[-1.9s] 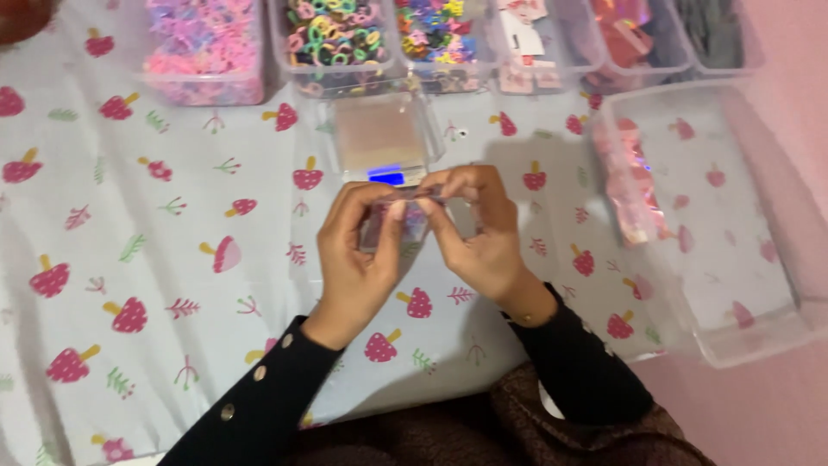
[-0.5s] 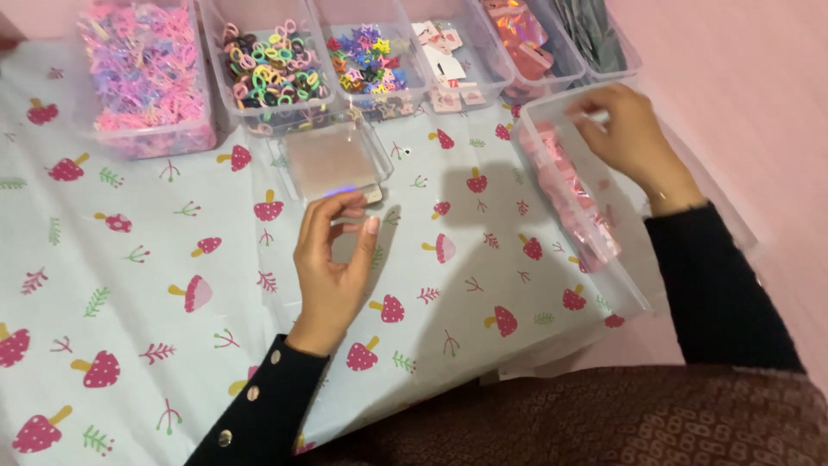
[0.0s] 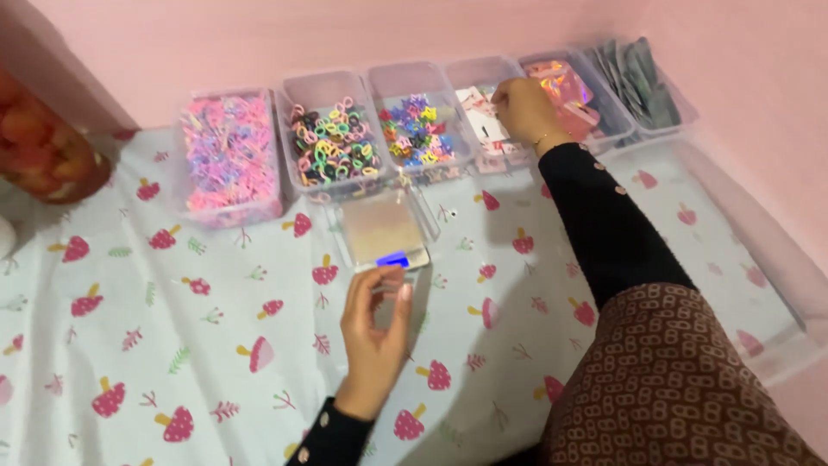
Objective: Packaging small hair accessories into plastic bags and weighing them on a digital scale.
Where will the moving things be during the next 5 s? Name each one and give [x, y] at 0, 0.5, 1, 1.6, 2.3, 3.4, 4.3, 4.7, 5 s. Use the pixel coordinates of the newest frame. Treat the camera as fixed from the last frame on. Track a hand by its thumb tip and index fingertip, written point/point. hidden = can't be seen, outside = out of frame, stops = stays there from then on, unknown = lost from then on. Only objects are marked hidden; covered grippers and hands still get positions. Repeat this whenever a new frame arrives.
pink holographic zip pouch: hidden [566, 124] [541, 72] [427, 164] [405, 125] [397, 134] [390, 216] [379, 243] [381, 251]
small white printed card: hidden hidden hidden hidden hidden [449, 78] [386, 184] [378, 222] [376, 236]
left hand: [408, 291]/[398, 270] [404, 291]/[397, 273] [424, 233]/[431, 207] [401, 124]/[461, 151] [378, 125]/[427, 112] [357, 107]/[423, 117] [341, 142]/[419, 171] [327, 173]/[411, 191] [322, 187]/[412, 208]
right hand: [506, 105]/[497, 103] [569, 111]/[569, 108] [579, 50]/[577, 39] [430, 156]/[435, 139] [494, 87]/[490, 81] [461, 73]/[473, 29] [378, 192]/[378, 179] [378, 209]/[369, 201] [382, 224]/[365, 214]

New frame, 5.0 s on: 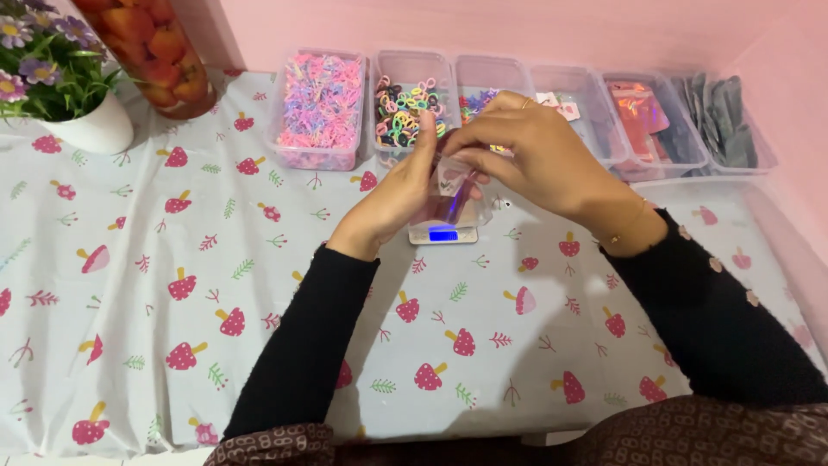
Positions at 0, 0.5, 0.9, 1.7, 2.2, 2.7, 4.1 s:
pink holographic zip pouch: [453, 192] [415, 174] [315, 173] [259, 174] [252, 175] [275, 184] [295, 199]
bunch of pastel rubber bands: hidden hidden hidden [317, 113] [322, 82] [416, 108] [441, 136]
left hand: [422, 117]/[488, 163] [386, 132]/[442, 168] [285, 169]/[339, 154] [236, 189]/[275, 150] [229, 197]/[274, 152] [239, 191]/[302, 162] [259, 199]/[320, 178]
right hand: [462, 166]/[450, 153] [421, 173]/[425, 166] [381, 129]/[378, 123] [325, 121]/[315, 115] [317, 92]/[322, 80] [423, 121]/[422, 103] [445, 143]/[432, 127]

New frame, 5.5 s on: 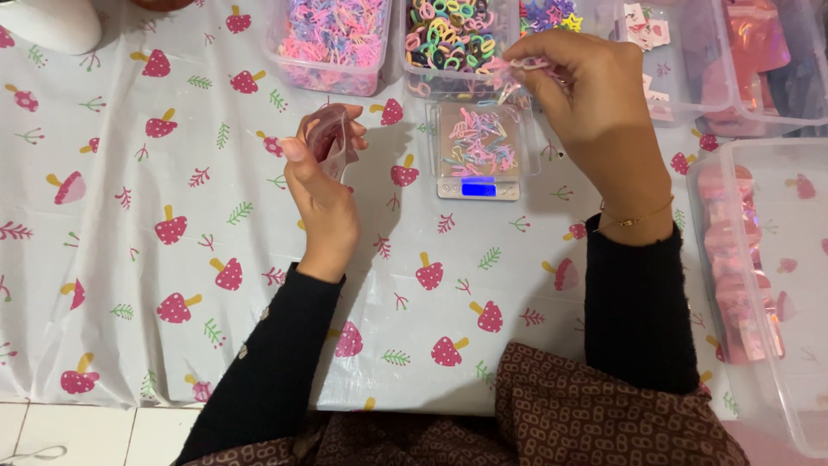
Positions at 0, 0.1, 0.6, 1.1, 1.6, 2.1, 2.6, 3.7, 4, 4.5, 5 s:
pink holographic zip pouch: [329, 142] [329, 143] [330, 143] [328, 143] [328, 144] [327, 142] [326, 141] [321, 120] [321, 118] [368, 79] [432, 43]
bunch of pastel rubber bands: [514, 71] [513, 71] [473, 139] [473, 139] [473, 139] [473, 139] [473, 139] [473, 139] [473, 139] [473, 139] [466, 156]
left hand: [289, 144]/[358, 114] [289, 144]/[358, 114] [287, 143]/[356, 115] [285, 146]/[355, 116] [285, 147]/[357, 118] [285, 147]/[356, 115] [283, 145]/[355, 114] [281, 123]/[344, 94] [289, 118]/[347, 95] [314, 64]/[398, 44] [383, 13]/[468, 13]
right hand: [522, 74]/[509, 52] [524, 72]/[509, 52] [529, 76]/[510, 50] [518, 76]/[510, 51] [517, 78]/[511, 51] [519, 74]/[511, 48] [518, 73]/[514, 47] outside [466, 51]/[459, 37] [521, 141]/[515, 121] [489, 164]/[474, 141]

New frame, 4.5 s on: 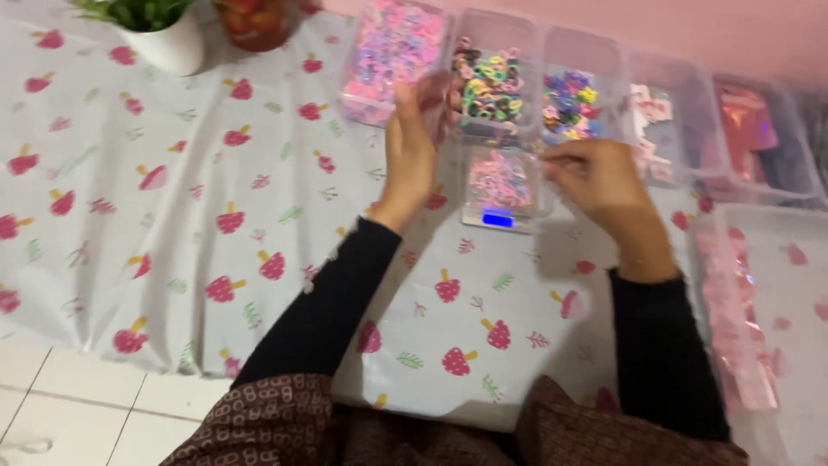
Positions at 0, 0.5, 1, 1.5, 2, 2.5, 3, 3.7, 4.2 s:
pink holographic zip pouch: [436, 106] [493, 83] [503, 110] [522, 140] [519, 142] [517, 141] [518, 135] [489, 109] [495, 113]
bunch of pastel rubber bands: [501, 180] [498, 185] [541, 140] [531, 122] [527, 125] [509, 191] [509, 191] [490, 195] [510, 192]
left hand: [399, 89]/[462, 83] [462, 57]/[521, 65] [492, 81]/[529, 104] [510, 97]/[542, 141] [502, 100]/[543, 123] [497, 96]/[545, 128] [502, 98]/[552, 110] [456, 77]/[521, 83] [466, 81]/[520, 87]
right hand: [550, 175]/[546, 158] [518, 193]/[507, 173] [545, 138]/[536, 119] [547, 125]/[533, 108] [539, 124]/[530, 111] [544, 114]/[543, 104] [523, 151]/[520, 136] [498, 193]/[479, 184] [538, 134]/[532, 116]

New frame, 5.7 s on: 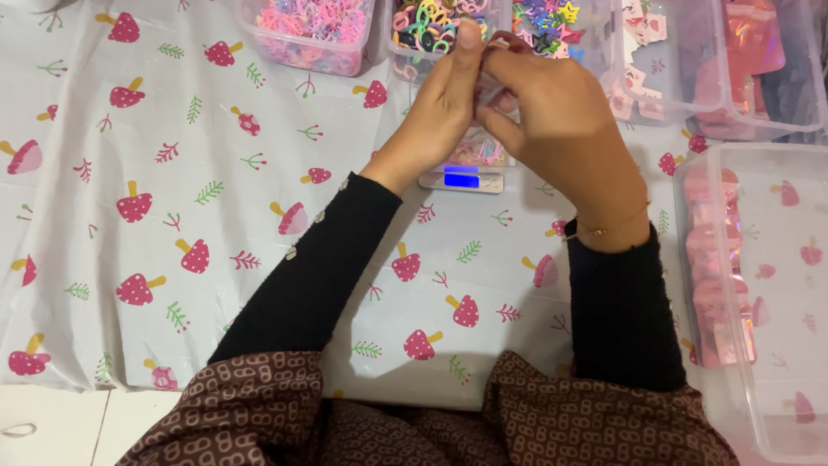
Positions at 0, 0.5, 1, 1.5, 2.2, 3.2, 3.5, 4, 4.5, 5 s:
pink holographic zip pouch: [492, 84] [486, 73] [495, 76] [456, 51] [448, 48] [450, 52] [449, 52] [449, 51] [468, 57] [487, 85]
bunch of pastel rubber bands: [474, 151] [474, 151] [474, 151] [474, 151] [466, 150] [469, 150] [466, 151] [466, 149] [515, 40] [491, 69]
left hand: [468, 39]/[528, 68] [452, 33]/[518, 46] [469, 36]/[525, 72] [425, 14]/[484, 9] [412, 8]/outside [415, 8]/[465, 6] [416, 10]/[467, 6] [415, 9]/[465, 7] [440, 24]/[496, 20] [463, 38]/[525, 75]
right hand: [485, 118]/[484, 90] [493, 87]/[492, 54] [487, 106]/[498, 95] [519, 71]/[512, 51] [498, 111]/[484, 96] [502, 119]/[485, 95] [491, 130]/[477, 136] [473, 156]/[471, 143] [512, 56]/[519, 42] [501, 71]/[486, 48]

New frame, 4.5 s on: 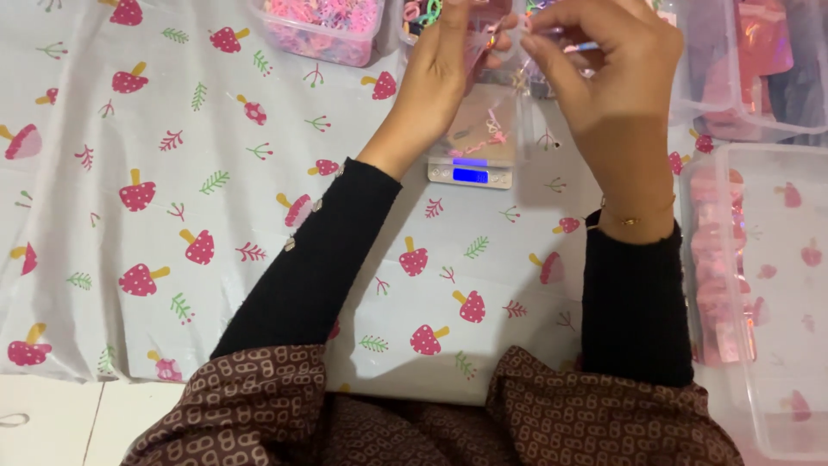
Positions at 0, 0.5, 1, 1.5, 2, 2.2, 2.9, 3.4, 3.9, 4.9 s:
pink holographic zip pouch: [481, 44] [500, 73] [500, 69] [501, 70] [502, 58] [487, 50] [456, 41] [457, 41] [460, 44] [494, 72]
bunch of pastel rubber bands: [534, 26] [508, 56] [504, 56] [486, 137] [486, 137] [486, 137] [463, 144] [460, 143] [465, 137] [503, 44]
left hand: [455, 8]/[510, 7] [480, 23]/[538, 65] [474, 21]/[540, 53] [477, 23]/[520, 80] [478, 20]/[516, 73] [459, 8]/[520, 10] outside outside outside [472, 11]/[532, 66]
right hand: [528, 44]/[536, 29] [516, 59]/[503, 35] [524, 52]/[516, 27] [492, 102]/[498, 71] [498, 83]/[505, 60] [523, 39]/[527, 25] [483, 122]/[468, 119] [477, 126]/[461, 124] [465, 146]/[458, 135] [516, 51]/[502, 23]

